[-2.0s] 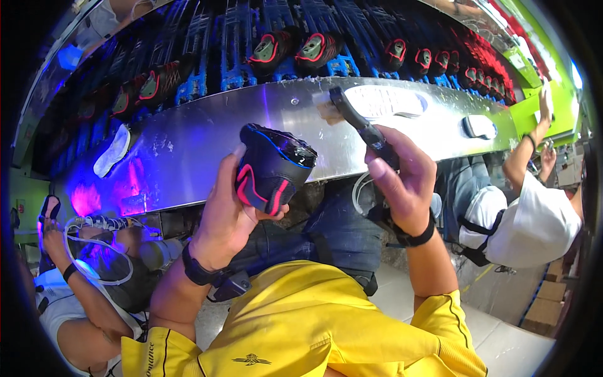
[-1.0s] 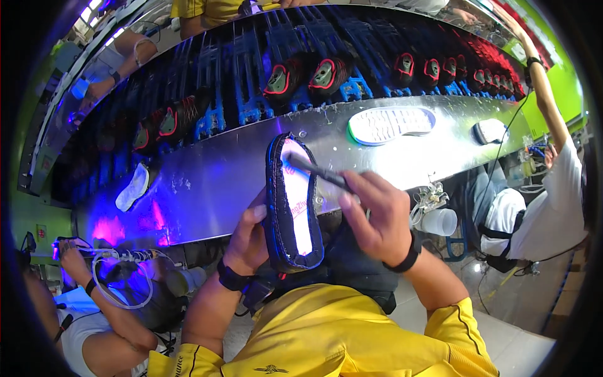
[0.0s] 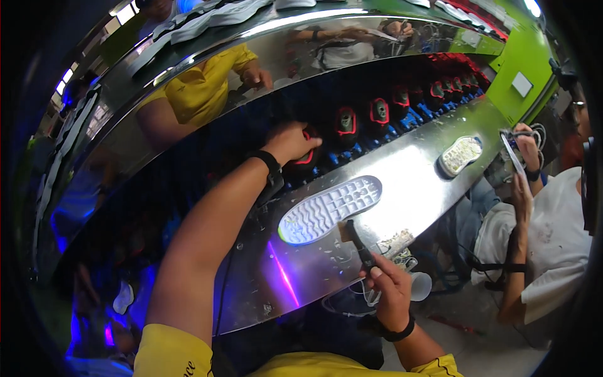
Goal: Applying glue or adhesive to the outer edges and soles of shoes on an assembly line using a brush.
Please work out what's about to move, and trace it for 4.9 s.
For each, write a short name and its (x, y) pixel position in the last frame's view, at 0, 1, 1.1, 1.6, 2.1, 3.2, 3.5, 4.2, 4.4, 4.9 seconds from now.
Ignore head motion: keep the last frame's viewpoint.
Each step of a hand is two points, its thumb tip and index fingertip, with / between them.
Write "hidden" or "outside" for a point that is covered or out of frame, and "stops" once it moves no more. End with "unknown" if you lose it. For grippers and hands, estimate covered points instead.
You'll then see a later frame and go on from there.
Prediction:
black-handled glue brush: (360, 245) (234, 296) (214, 303) (259, 289) (242, 300) (227, 315) (232, 334) (247, 350) (245, 336) (213, 299)
black shoe with red trim: (303, 146) (230, 210) stops
black shoe with red trim: hidden (193, 291) (186, 302) (180, 315) (185, 317) (200, 346) (200, 346) (203, 336) (207, 325) (187, 295)
left hand: (315, 145)/(303, 127) (192, 320)/(188, 275) (192, 334)/(185, 290) (163, 335)/(165, 288) (207, 324)/(170, 300) (219, 345)/(188, 339) (217, 347)/(193, 336) (216, 333)/(188, 316) (214, 328)/(188, 305) (196, 309)/(177, 285)
right hand: (371, 270)/(365, 253) (224, 335)/(240, 288) (207, 350)/(216, 304) (264, 319)/(267, 297) (258, 314)/(257, 320) (240, 327)/(244, 321) (245, 344)/(247, 344) (261, 365)/(256, 355) (262, 354)/(260, 341) (228, 313)/(223, 299)

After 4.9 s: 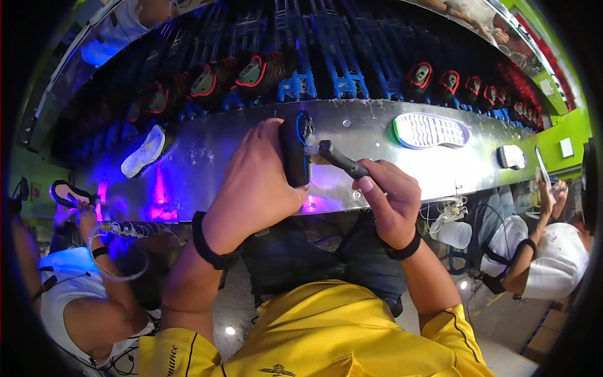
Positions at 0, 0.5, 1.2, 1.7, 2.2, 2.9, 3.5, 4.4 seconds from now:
black-handled glue brush: (343, 162) (322, 170) (339, 184) (342, 191) (351, 216) (377, 173) (376, 163) (376, 160)
black shoe with red trim: (294, 151) (274, 127) (289, 191) (289, 198) (280, 179) (305, 177) (302, 186) (334, 206)
left hand: (294, 174)/(289, 133) (275, 169)/(259, 117) (293, 212)/(263, 145) (289, 214)/(265, 147) (277, 183)/(262, 131) (273, 161)/(294, 176) (286, 189)/(312, 203) (290, 196)/(336, 192)
right hand: (359, 182)/(355, 165) (338, 188)/(339, 175) (363, 202)/(361, 189) (368, 210)/(368, 198) (380, 230)/(377, 216) (415, 189)/(415, 167) (404, 178)/(400, 155) (392, 179)/(386, 174)

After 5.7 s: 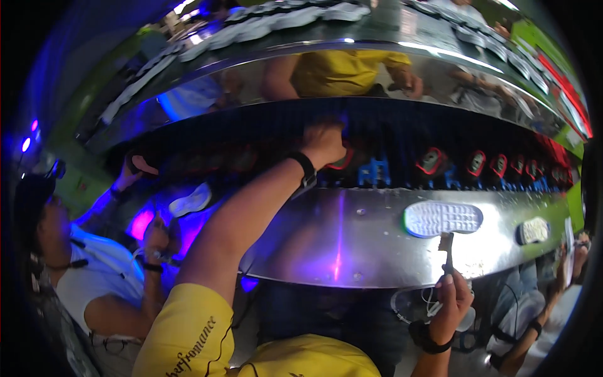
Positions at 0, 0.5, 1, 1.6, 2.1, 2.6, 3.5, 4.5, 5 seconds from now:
black-handled glue brush: (449, 256) (459, 269) (461, 288) (439, 279) (377, 268) (339, 261) (324, 279) (352, 310) (347, 265)
black shoe with red trim: (337, 153) (392, 188) stops
black shoe with red trim: (245, 158) (307, 152) (347, 254) (318, 260) (293, 236) (295, 289) (291, 290) (321, 274) (318, 243)
left hand: (339, 145)/(344, 127) (302, 171)/(307, 144) (334, 281)/(352, 254) (294, 287)/(313, 254) (303, 267)/(285, 227) (298, 303)/(289, 282) (300, 304)/(283, 282) (311, 284)/(310, 256) (303, 266)/(306, 228)
right hand: (447, 278)/(445, 266) (454, 297)/(455, 283) (453, 313)/(453, 301) (433, 306)/(435, 291) (382, 290)/(385, 279) (348, 278)/(347, 278) (337, 293)/(339, 289) (360, 329)/(361, 316) (364, 283)/(362, 266)

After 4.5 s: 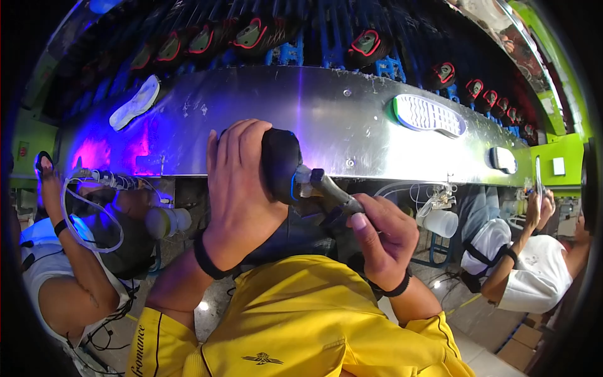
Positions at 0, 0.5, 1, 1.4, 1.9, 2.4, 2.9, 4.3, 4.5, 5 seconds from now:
black-handled glue brush: (335, 193) (320, 131) (298, 129) (307, 136) (320, 154) (336, 138) (334, 181) (376, 123) (378, 127) (370, 148)
black shoe with red trim: (279, 165) (265, 118) (252, 87) (232, 106) (260, 150) (277, 167) (267, 150) (290, 144) (291, 144) (294, 149)
left hand: (273, 171)/(269, 124) (259, 149)/(258, 94) (247, 132)/(244, 85) (241, 135)/(213, 73) (259, 170)/(241, 108) (273, 197)/(258, 115) (255, 158)/(249, 101) (254, 141)/(295, 168) (263, 150)/(296, 179) (273, 154)/(308, 187)
right hand: (352, 217)/(349, 199) (346, 152)/(341, 130) (313, 146)/(311, 133) (320, 154)/(317, 146) (338, 172)/(333, 162) (359, 167)/(359, 152) (362, 198)/(356, 181) (412, 140)/(411, 118) (408, 144)/(407, 121) (393, 159)/(390, 144)

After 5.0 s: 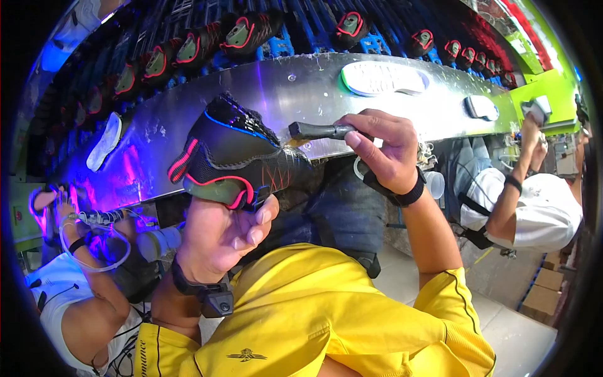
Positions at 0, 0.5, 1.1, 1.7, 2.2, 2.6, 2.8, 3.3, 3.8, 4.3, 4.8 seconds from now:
black-handled glue brush: (320, 132) (318, 116) (381, 108) (376, 113) (310, 130) (251, 145) (239, 146) (235, 180) (234, 194) (256, 198) (257, 139)
black shoe with red trim: (236, 156) (276, 142) (323, 11) (308, 21) stops
black shoe with red trim: (193, 48) (193, 48) (193, 48) (201, 47) (175, 109) (195, 195) (198, 200) (195, 203) (195, 201) (197, 182) (209, 138)
left hand: (225, 162)/(264, 186) (231, 137)/(270, 127) (317, 30)/(316, 12) (214, 39)/(207, 26) (192, 124)/(171, 94) (216, 203)/(181, 174) (219, 210)/(185, 189) (214, 209)/(178, 191) (213, 208)/(179, 185) (220, 188)/(182, 152) (213, 162)/(191, 110)
right hand: (346, 138)/(342, 122) (340, 136)/(341, 125) (385, 130)/(382, 122) (381, 137)/(376, 128) (321, 149)/(323, 139) (266, 158)/(267, 161) (253, 157)/(257, 159) (253, 190)/(252, 190) (256, 205)/(256, 205) (273, 215)/(266, 200) (289, 155)/(281, 132)

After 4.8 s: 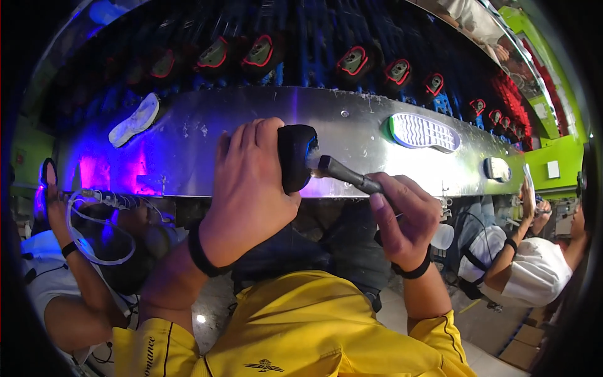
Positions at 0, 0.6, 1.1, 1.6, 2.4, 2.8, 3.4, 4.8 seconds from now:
black-handled glue brush: (348, 175) (299, 148) (303, 155) (306, 155) (322, 191) (345, 152) (349, 132) (357, 151)
black shoe with red trim: (294, 158) (255, 108) (234, 137) (253, 180) (249, 155) (267, 157) (271, 158) (287, 173)
left hand: (282, 180)/(281, 123) (255, 149)/(248, 99) (242, 158)/(213, 101) (256, 200)/(238, 130) (237, 144)/(238, 110) (240, 137)/(260, 136) (238, 148)/(276, 169) (274, 168)/(296, 210)
right hand: (374, 198)/(372, 176) (312, 166)/(312, 153) (318, 175)/(319, 165) (331, 175)/(332, 163) (353, 207)/(350, 196) (382, 169)/(380, 147) (388, 151)/(387, 125) (381, 167)/(379, 148)

